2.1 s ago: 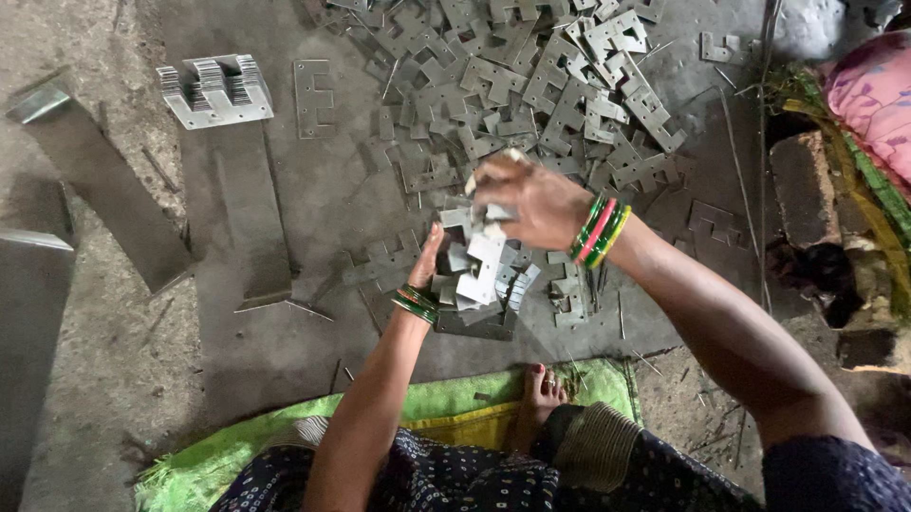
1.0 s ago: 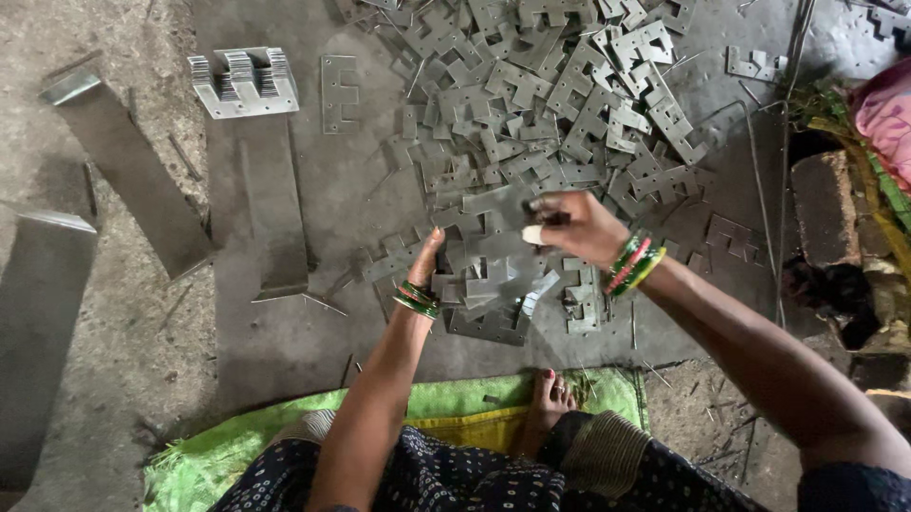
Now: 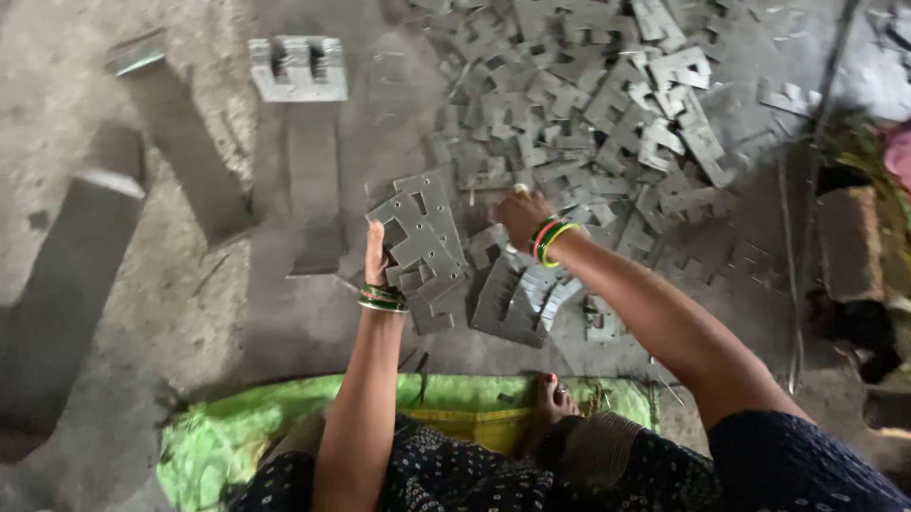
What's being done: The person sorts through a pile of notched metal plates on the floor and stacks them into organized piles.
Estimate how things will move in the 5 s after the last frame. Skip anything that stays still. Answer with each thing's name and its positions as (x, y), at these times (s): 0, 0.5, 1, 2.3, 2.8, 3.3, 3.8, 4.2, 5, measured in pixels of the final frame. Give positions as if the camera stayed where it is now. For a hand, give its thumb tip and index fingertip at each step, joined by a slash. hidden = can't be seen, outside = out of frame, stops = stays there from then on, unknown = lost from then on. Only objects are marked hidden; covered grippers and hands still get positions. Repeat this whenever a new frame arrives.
bunch of notched metal plates: (421, 239) (370, 245) (347, 255) (308, 269) (330, 271) (337, 270) (322, 278) (315, 278) (370, 233)
E-shaped metal plate: (431, 310) (431, 310) (431, 310) (394, 278) hidden hidden hidden hidden hidden
left hand: (373, 218)/(402, 210) (321, 239)/(345, 221) (290, 256)/(324, 235) (238, 276)/(274, 239) (265, 272)/(302, 238) (266, 268)/(307, 235) (252, 288)/(281, 256) (247, 287)/(288, 253) (334, 209)/(364, 201)
right hand: (514, 228)/(499, 214) (480, 169)/(487, 145) (425, 246)/(404, 230) (417, 282)/(412, 274) (458, 145)/(473, 128) (412, 207)/(412, 196) (392, 139)/(405, 123) (435, 101)/(455, 86) (389, 224)/(394, 163)

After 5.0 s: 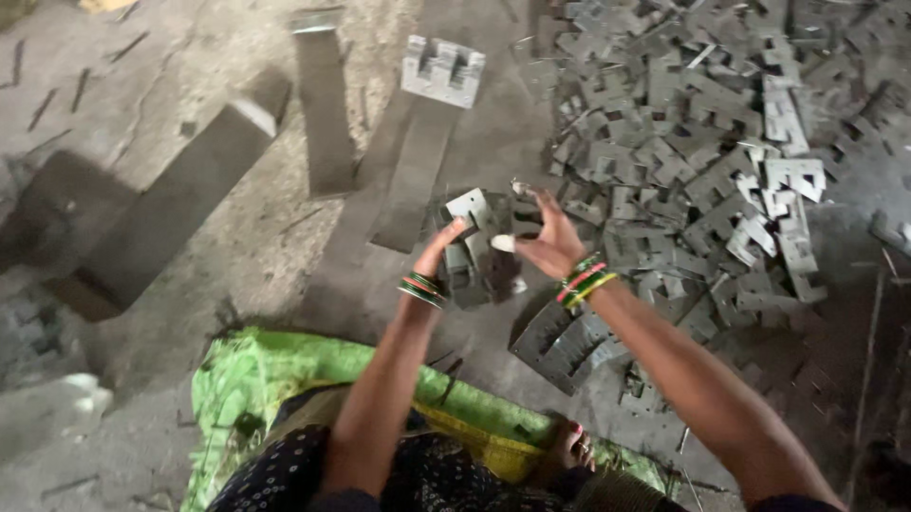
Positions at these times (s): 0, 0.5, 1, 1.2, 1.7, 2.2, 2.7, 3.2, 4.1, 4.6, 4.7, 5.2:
bunch of notched metal plates: (477, 249) (529, 254) (486, 244) (498, 248) (499, 254) (498, 253) (504, 258) (522, 254) (493, 196) (442, 93) (458, 91) (482, 85)
left hand: (457, 219)/(479, 221) (507, 288)/(507, 248) (451, 195)/(456, 212) (438, 209)/(456, 198) (437, 211)/(464, 204) (450, 212)/(460, 206) (448, 215)/(459, 218) (518, 257)/(514, 224) (479, 225)/(471, 188) (409, 147)/(412, 67) (426, 151)/(440, 74) (585, 282)/(583, 248)
right hand: (502, 245)/(521, 195) (506, 284)/(533, 230) (511, 270)/(524, 219) (523, 257)/(533, 216) (520, 279)/(532, 231) (507, 291)/(532, 224) (513, 287)/(550, 236) (522, 277)/(552, 230) (660, 411)/(667, 382) (678, 376)/(673, 350) (692, 360)/(693, 334) (701, 224)/(718, 229)

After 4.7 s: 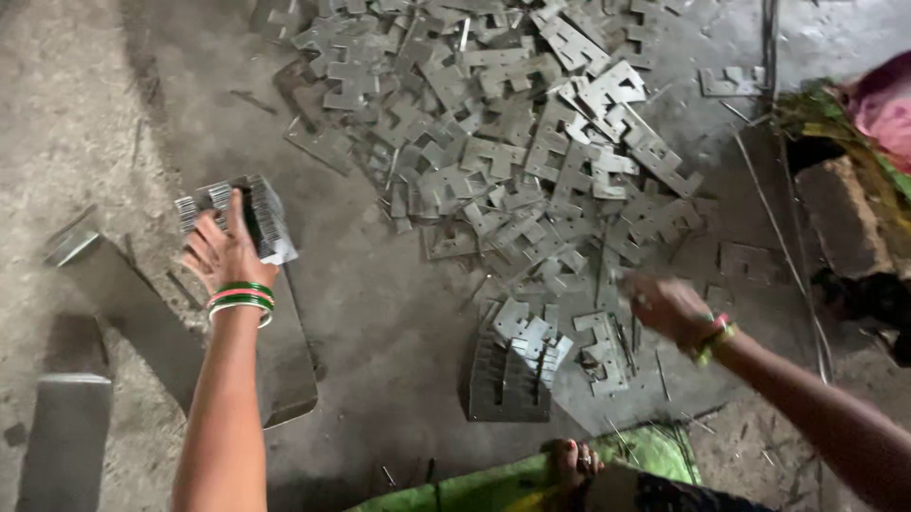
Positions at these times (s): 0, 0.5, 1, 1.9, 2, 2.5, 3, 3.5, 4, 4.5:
bunch of notched metal plates: (245, 213) (266, 195) stops
bunch of notched metal plates: (515, 364) (515, 364) (519, 354) (525, 346) (523, 347) (521, 360) (512, 380) (456, 332) (480, 345) (494, 340)
left hand: (273, 264)/(231, 191) (495, 296)/(475, 265) (507, 379)/(538, 297) (514, 376)/(530, 295) (518, 374)/(538, 287) (514, 378)/(524, 310) (500, 400)/(502, 370) (479, 319)/(471, 316) (470, 360)/(472, 330) (484, 352)/(480, 324)
right hand: (634, 303)/(623, 278) (574, 171)/(592, 165) (555, 183)/(577, 179) (613, 182)/(613, 163) (629, 204)/(626, 189) (662, 321)/(658, 302) (625, 324)/(623, 309) (602, 339)/(598, 327) (588, 349)/(585, 333) (558, 360)/(566, 309)

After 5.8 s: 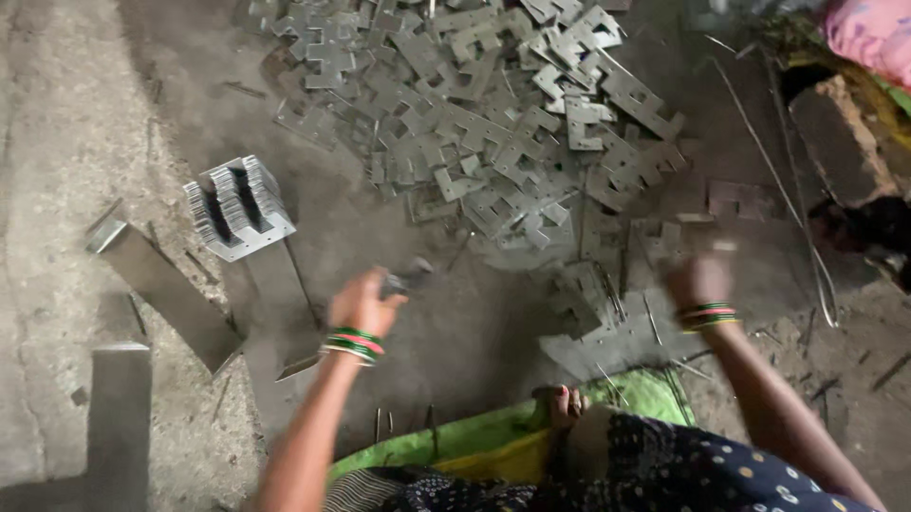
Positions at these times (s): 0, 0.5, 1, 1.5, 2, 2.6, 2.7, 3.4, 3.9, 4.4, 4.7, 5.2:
bunch of notched metal plates: (401, 280) (236, 203) (209, 199) (209, 199) (209, 199) (209, 199) (209, 199) hidden hidden hidden hidden hidden
long bent metal wire: (786, 192) (763, 170) (498, 73) (404, 95) (555, 146) (354, 153) (397, 169) (645, 60) (590, 48) (557, 184) (653, 107) (703, 204)
left hand: (399, 299)/(380, 272) (262, 271)/(225, 234) (334, 331)/(300, 288) (330, 333)/(299, 295) (333, 325)/(302, 287) (330, 330)/(298, 295) (333, 329)/(301, 294) (352, 313)/(322, 278) (352, 312)/(324, 278) (356, 312)/(326, 275) (398, 315)/(373, 279) (501, 258)/(486, 256)
right hand: (660, 265)/(693, 260) (784, 259)/(802, 252) (526, 97)/(547, 58) (524, 151)/(519, 148) (664, 219)/(658, 196) (474, 192)/(460, 171) (520, 207)/(509, 195) (668, 137)/(684, 118) (587, 161)/(596, 134) (606, 322)/(619, 275) (659, 207)/(680, 172) (703, 302)/(725, 268)

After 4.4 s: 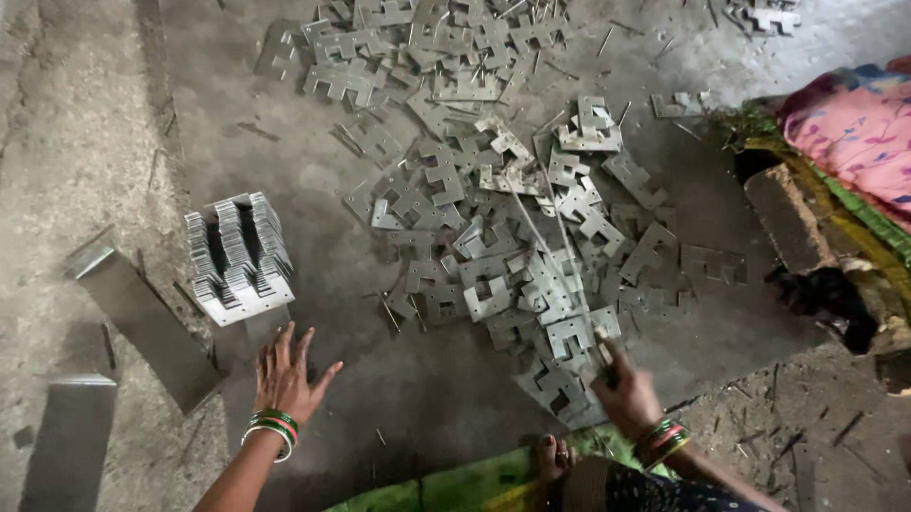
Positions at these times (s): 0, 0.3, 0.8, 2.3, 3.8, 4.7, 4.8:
long bent metal wire: (555, 249) (639, 185) (680, 271) stops
bunch of notched metal plates: hidden hidden (493, 312) (450, 421) (500, 373) (500, 387) (498, 386)
left hand: (337, 367)/(307, 327) (383, 371)/(358, 332) (487, 313)/(471, 310) (447, 410)/(455, 407) (509, 371)/(481, 348) (503, 373)/(503, 363) (499, 371)/(500, 360)
right hand: (591, 379)/(601, 333) (637, 271)/(653, 240) (678, 360)/(695, 328) (562, 321)/(561, 299) (612, 348)/(589, 332) (579, 375)/(586, 350) (579, 349)/(591, 332)

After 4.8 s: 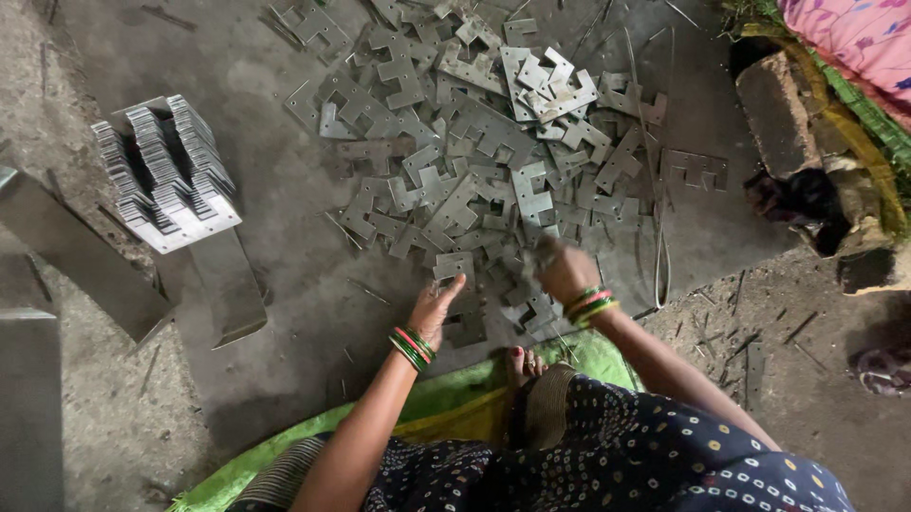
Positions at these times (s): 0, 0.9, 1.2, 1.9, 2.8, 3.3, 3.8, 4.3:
bunch of notched metal plates: (458, 296) (442, 277) (426, 274) (385, 282) (378, 287) (378, 292) (371, 292) (344, 292)
left hand: (459, 280)/(461, 271) (415, 261)/(409, 244) (367, 253)/(401, 240) (371, 293)/(366, 253) (337, 260)/(378, 251) (323, 264)/(361, 250) (305, 267)/(346, 252) (322, 287)/(335, 276)
right hand: (540, 262)/(553, 245) (480, 165)/(493, 129) (476, 160)/(473, 139) (463, 223)/(439, 215) (466, 214)/(437, 200) (422, 210)/(431, 181) (403, 227)/(371, 211) (370, 175)/(352, 155)

